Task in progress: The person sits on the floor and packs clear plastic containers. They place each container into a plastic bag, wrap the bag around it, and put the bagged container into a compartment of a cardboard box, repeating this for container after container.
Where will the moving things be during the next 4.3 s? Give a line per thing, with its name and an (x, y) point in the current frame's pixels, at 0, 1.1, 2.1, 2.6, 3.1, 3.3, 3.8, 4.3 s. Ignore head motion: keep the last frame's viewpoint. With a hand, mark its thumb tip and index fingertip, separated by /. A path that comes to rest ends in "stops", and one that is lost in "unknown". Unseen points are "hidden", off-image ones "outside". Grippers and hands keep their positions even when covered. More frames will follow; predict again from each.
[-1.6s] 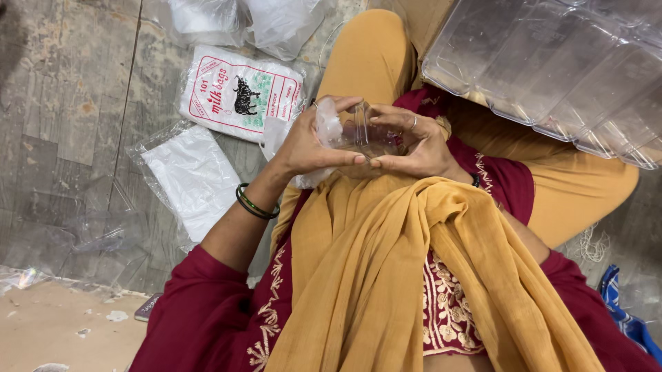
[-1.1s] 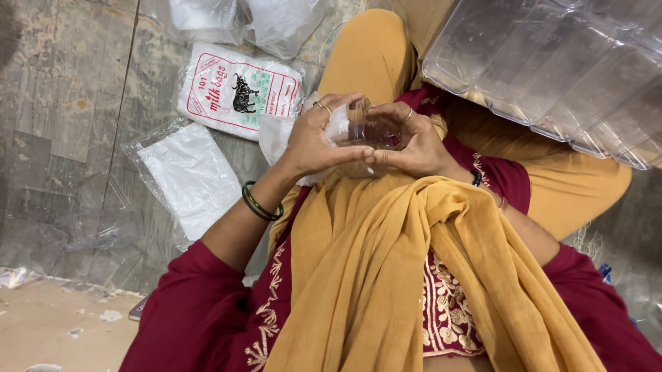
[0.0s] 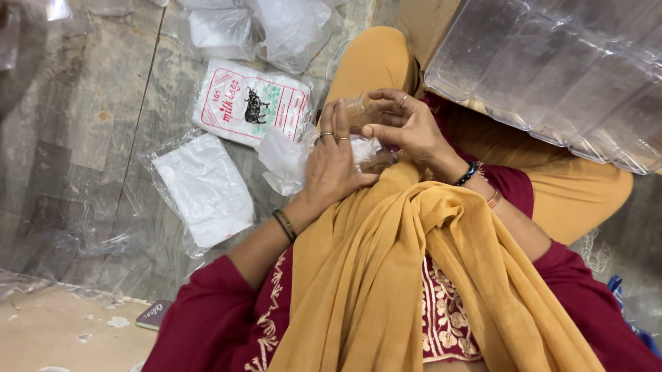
bunch of thin plastic bags: (290, 160) (288, 140) (268, 91) (280, 95) (285, 123) (317, 129) (319, 165) (315, 157)
clear plastic container: (364, 132) (349, 117) (337, 65) (354, 72) (350, 99) (358, 98) (364, 134) (363, 139)
left hand: (377, 177)/(335, 94) (376, 144)/(324, 73) (350, 105)/(295, 11) (368, 117)/(319, 27) (368, 135)/(328, 55) (352, 122)/(338, 55) (360, 155)/(348, 103) (365, 161)/(353, 105)
right hand: (371, 132)/(373, 98) (373, 123)/(368, 100) (354, 84)/(365, 41) (366, 100)/(378, 64) (365, 111)/(366, 96) (374, 142)/(370, 92) (379, 158)/(377, 115) (377, 170)/(375, 128)

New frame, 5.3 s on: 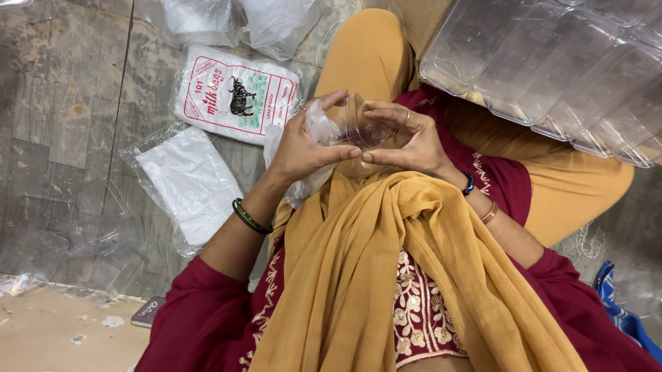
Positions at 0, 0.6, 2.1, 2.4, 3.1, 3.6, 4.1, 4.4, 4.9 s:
bunch of thin plastic bags: (302, 150) (284, 149) outside outside outside (466, 47) (438, 105) (399, 116) (338, 151)
clear plastic container: (355, 132) (354, 131) outside stops
clear plastic container: hidden hidden hidden hidden outside outside (492, 33) (431, 38) (349, 106)
clear plastic lid: hidden hidden outside outside outside outside (529, 56) (470, 49) (373, 110)
left hand: (357, 154)/(342, 94) (360, 148)/(344, 96) outside outside outside outside (488, 37)/outside (418, 28)/outside (359, 115)/(327, 62)
right hand: (372, 158)/(369, 116) (362, 158)/(363, 115) outside outside outside (548, 22)/outside (508, 85)/outside (458, 81)/(496, 3) (371, 99)/(375, 72)

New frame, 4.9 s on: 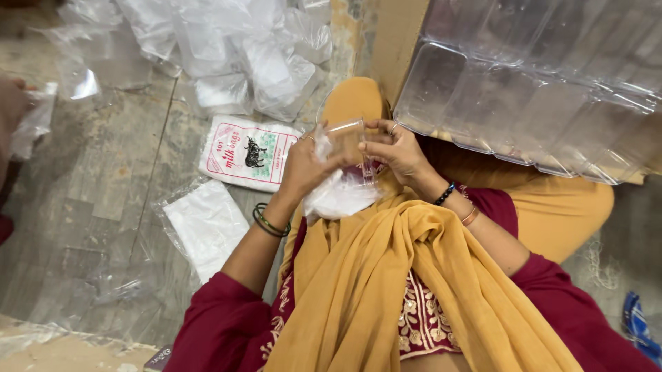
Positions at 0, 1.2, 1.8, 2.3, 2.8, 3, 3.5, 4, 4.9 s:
bunch of thin plastic bags: (339, 192) (338, 200) (329, 173) (333, 186) (328, 184) (340, 180) (391, 59) outside outside
clear plastic container: (346, 153) (347, 155) (337, 138) (345, 161) (363, 155) (386, 162) (538, 192) (569, 32) (582, 28)
clear plastic lid: (367, 155) (354, 153) (354, 140) (366, 162) (380, 157) (414, 163) (546, 195) (571, 29) (584, 25)
left hand: (354, 159)/(326, 119) (366, 186)/(328, 117) (334, 128)/(329, 100) (325, 126)/(344, 126) (333, 173)/(331, 118) (345, 178)/(348, 104) (417, 146)/(483, 111) outside outside
right hand: (365, 146)/(367, 124) (361, 167)/(361, 137) (355, 163)/(354, 114) (353, 177)/(362, 125) (388, 196)/(398, 133) (397, 212)/(422, 145) (507, 186)/(487, 104) (528, 52)/(576, 17) outside

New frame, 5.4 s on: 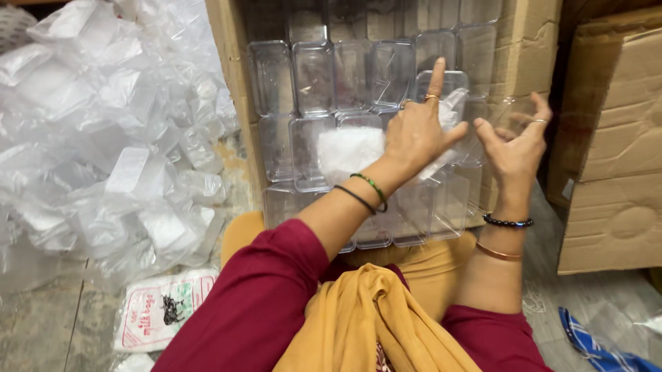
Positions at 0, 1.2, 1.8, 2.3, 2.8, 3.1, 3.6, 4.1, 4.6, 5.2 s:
bunch of thin plastic bags: (362, 153) (225, 234) (255, 224) (331, 71) (389, 90) (385, 122) (366, 152) (226, 221) (233, 242) (262, 234)
clear plastic container: (440, 109) (400, 147) stops
clear plastic container: hidden hidden hidden (500, 16) (527, 67) (498, 138) (475, 136) (480, 138) (493, 129) (484, 136)
clear plastic lid: (502, 129) (498, 218) (440, 298) stops
left hand: (466, 129)/(431, 54) (217, 181)/(224, 172) (244, 166)/(254, 158) (380, 10)/(372, 13) (448, 66)/(425, 58) (442, 131)/(429, 119) (403, 121)/(391, 120) (221, 164)/(227, 166) (241, 192)/(242, 192) (239, 177)/(254, 175)
right hand: (477, 122)/(537, 93) (488, 222)/(517, 197) (450, 174)/(476, 158) outside (540, 73)/(573, 47) (491, 157)/(522, 135) (472, 156)/(497, 130) (464, 159)/(509, 130) (471, 146)/(519, 123) (467, 149)/(505, 124)

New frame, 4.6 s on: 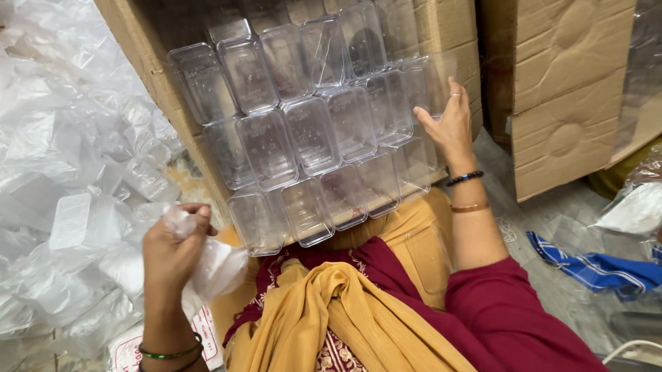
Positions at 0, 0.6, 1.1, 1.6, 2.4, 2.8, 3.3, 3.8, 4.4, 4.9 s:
bunch of thin plastic bags: (212, 263) (240, 247) (267, 234) (274, 255) (286, 265) (250, 192) (253, 269) (247, 366) (172, 329) (199, 306)
clear plastic container: (268, 150) (268, 150) (268, 150) (268, 150) (268, 150) (266, 213) (264, 271) (263, 316) (113, 298) (83, 312)
thin plastic bag: hidden hidden (272, 246) (273, 279) (286, 284) (288, 199) (271, 268) (262, 320) (115, 300) (86, 315)
left hand: (206, 211)/(207, 210) (199, 196)/(215, 190) (252, 208)/(236, 182) (261, 220)/(244, 239) (272, 228)/(277, 225) (237, 152)/(231, 140) (200, 233)/(208, 223) (249, 297)/(267, 296) (94, 300)/(108, 310) (129, 294)/(143, 281)
right hand: (417, 109)/(454, 77) (414, 112)/(442, 81) (284, 195)/(280, 185) (283, 230)/(279, 213) (294, 211)/(294, 216) (307, 118)/(305, 112) (280, 215)/(287, 223) (263, 266)/(266, 265) (232, 274)/(229, 267) unknown

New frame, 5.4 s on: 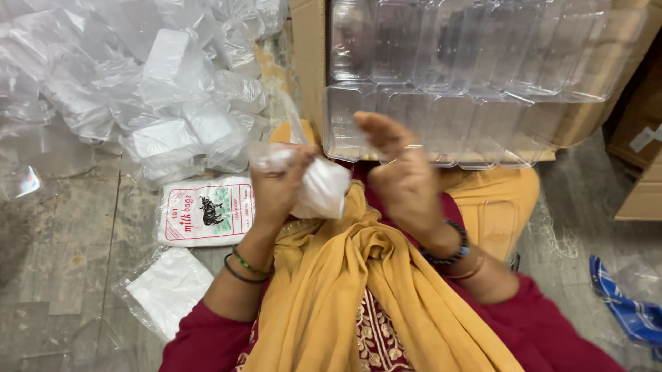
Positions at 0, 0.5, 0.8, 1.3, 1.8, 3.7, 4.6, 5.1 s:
bunch of thin plastic bags: (313, 184) (336, 184) (332, 185) (318, 199) (287, 214) (185, 186) (349, 175) (356, 188)
thin plastic bag: hidden (351, 183) (347, 186) (336, 192) (322, 194) (171, 119) (164, 116) (164, 116)
left hand: (311, 151)/(310, 152) (344, 149)/(337, 156) (343, 144)/(321, 154) (333, 149)/(331, 155) (297, 158)/(301, 156) (139, 116)/(150, 145) (352, 140)/(341, 151) (363, 146)/(357, 153)
right hand: (370, 179)/(377, 120) (373, 154)/(364, 149) (383, 140)/(370, 133) (363, 142)/(360, 149) (373, 156)/(371, 144) (306, 187)/(308, 177) (374, 144)/(374, 141) (384, 145)/(378, 148)

